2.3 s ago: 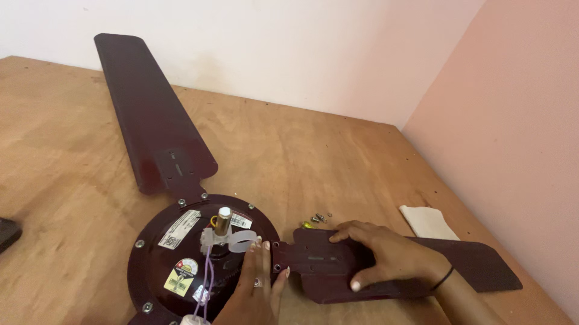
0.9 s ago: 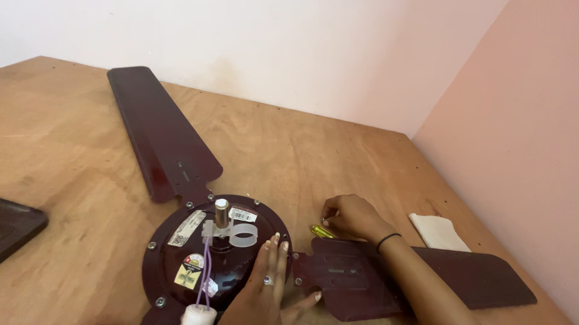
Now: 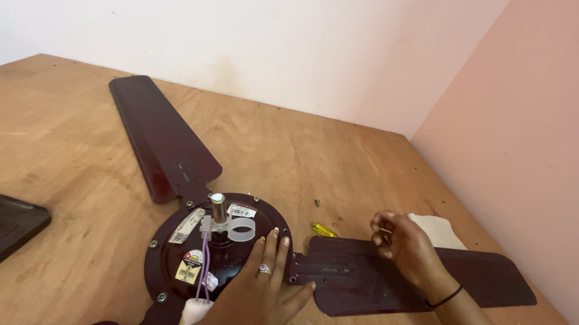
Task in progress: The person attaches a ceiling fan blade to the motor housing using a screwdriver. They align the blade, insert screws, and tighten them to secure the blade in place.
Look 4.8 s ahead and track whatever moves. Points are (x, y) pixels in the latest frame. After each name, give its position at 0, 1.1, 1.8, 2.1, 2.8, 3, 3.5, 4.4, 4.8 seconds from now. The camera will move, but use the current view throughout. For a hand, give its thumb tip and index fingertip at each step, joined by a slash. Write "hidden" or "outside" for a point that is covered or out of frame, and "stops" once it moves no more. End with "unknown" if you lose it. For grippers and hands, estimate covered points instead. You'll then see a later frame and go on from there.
small metal screw: (386, 232) hidden hidden hidden (313, 223) (304, 236) (296, 241) hidden hidden
left hand: (301, 303)/(319, 278) (247, 218)/(260, 187) (252, 218)/(263, 193) (253, 219)/(264, 196) (253, 217)/(266, 195) (251, 215)/(263, 192) (248, 214)/(259, 190) (254, 210)/(260, 188) (253, 211)/(260, 190)
right hand: (390, 218)/(381, 225) (348, 228)/(352, 236) (326, 231)/(339, 237) (331, 225)/(334, 220) (307, 230)/(301, 219) (297, 245)/(292, 239) (295, 248)/(295, 239) (300, 250)/(290, 248) (289, 250)/(292, 241)

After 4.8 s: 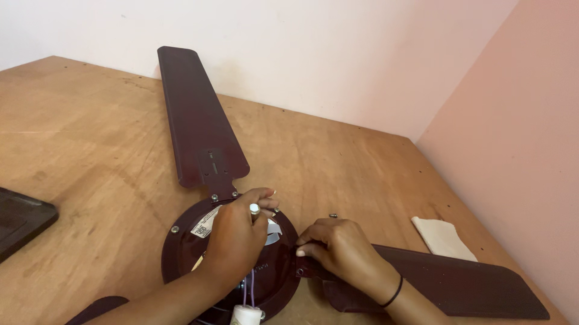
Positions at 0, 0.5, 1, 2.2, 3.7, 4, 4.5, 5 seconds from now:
right hand: (298, 251)/(301, 243) (293, 249)/(302, 243) (300, 252)/(304, 243) (302, 251)/(306, 243) (329, 308)/(310, 229) (328, 308)/(317, 245) (327, 299)/(317, 239) (337, 215)/(333, 206)

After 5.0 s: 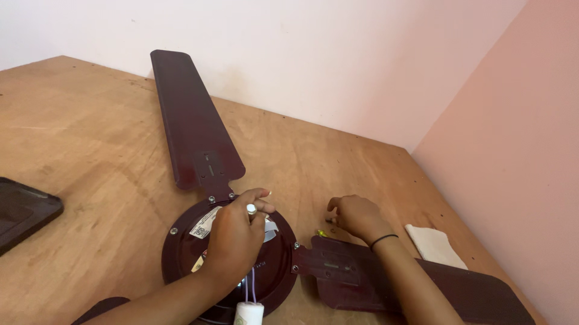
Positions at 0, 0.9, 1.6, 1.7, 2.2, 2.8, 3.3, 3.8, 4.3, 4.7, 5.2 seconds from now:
small metal screw: (329, 220) (301, 264) (297, 265) (296, 265) (296, 268) hidden hidden (296, 267) hidden hidden hidden
right hand: (335, 220)/(332, 211) (303, 267)/(300, 258) (294, 277)/(306, 266) (295, 278)/(300, 258) (299, 271)/(297, 263) (294, 269)/(297, 263) (290, 271)/(301, 260) (298, 270)/(295, 264) (297, 268)/(297, 255) (295, 270)/(298, 263) (299, 271)/(294, 260)

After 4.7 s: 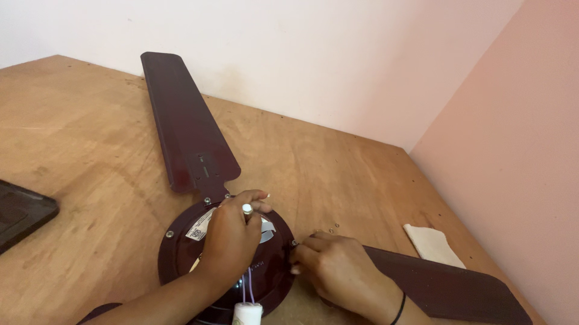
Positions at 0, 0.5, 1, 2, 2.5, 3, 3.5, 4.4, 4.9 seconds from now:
left hand: (253, 214)/(264, 195) (253, 213)/(265, 194) (256, 214)/(266, 195) (255, 211)/(265, 195) (253, 214)/(265, 196) (255, 213)/(266, 196) (260, 209)/(269, 199) outside/(328, 307) (308, 289)/(312, 266)
right hand: (294, 269)/(297, 261) (298, 270)/(293, 259) (293, 267)/(301, 257) (290, 265)/(307, 257) (296, 249)/(301, 242) (294, 238)/(314, 237) (358, 239)/(365, 232) (379, 324)/(387, 315) (361, 314)/(366, 286)

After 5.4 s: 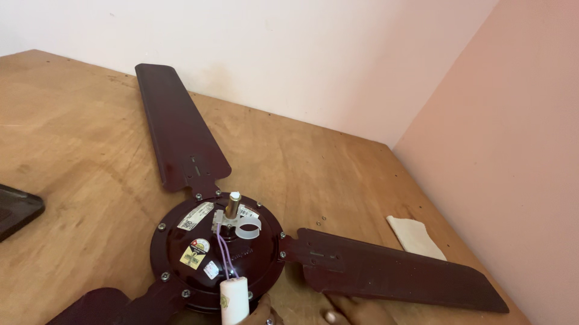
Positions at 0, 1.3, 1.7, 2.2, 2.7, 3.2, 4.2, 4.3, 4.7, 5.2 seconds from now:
left hand: (295, 318)/(301, 291) (307, 192)/(299, 159) (315, 185)/(313, 164) (313, 183)/(318, 158) (310, 181)/(321, 157) (313, 180)/(323, 157) (306, 181)/(317, 160) (306, 181)/(317, 160) (310, 184)/(318, 165) (309, 183)/(316, 160)
right hand: (324, 309)/(322, 282) (296, 213)/(291, 196) (297, 215)/(292, 190) (295, 214)/(291, 196) (295, 212)/(292, 193) (299, 209)/(293, 197) (297, 208)/(288, 205) (297, 208)/(288, 206) (295, 211)/(293, 204) (295, 210)/(294, 194)

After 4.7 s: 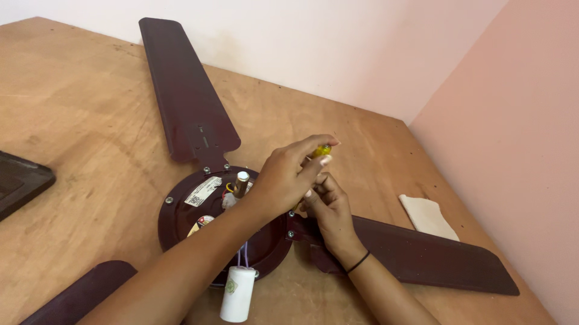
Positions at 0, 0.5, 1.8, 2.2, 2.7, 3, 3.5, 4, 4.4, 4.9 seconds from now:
left hand: (323, 162)/(332, 142) (322, 161)/(331, 136) (337, 172)/(335, 150) (331, 162)/(341, 152) (329, 169)/(343, 152) (331, 170)/(344, 152) (335, 175)/(339, 158) (330, 171)/(345, 152) (335, 176)/(341, 158) (336, 174)/(346, 155)
right hand: (306, 190)/(304, 183) (306, 189)/(305, 172) (309, 189)/(302, 188) (304, 190)/(304, 176) (306, 191)/(304, 184) (313, 187)/(314, 165) (307, 192)/(303, 191) (315, 185)/(300, 186) (307, 189)/(303, 189) (316, 187)/(302, 181)

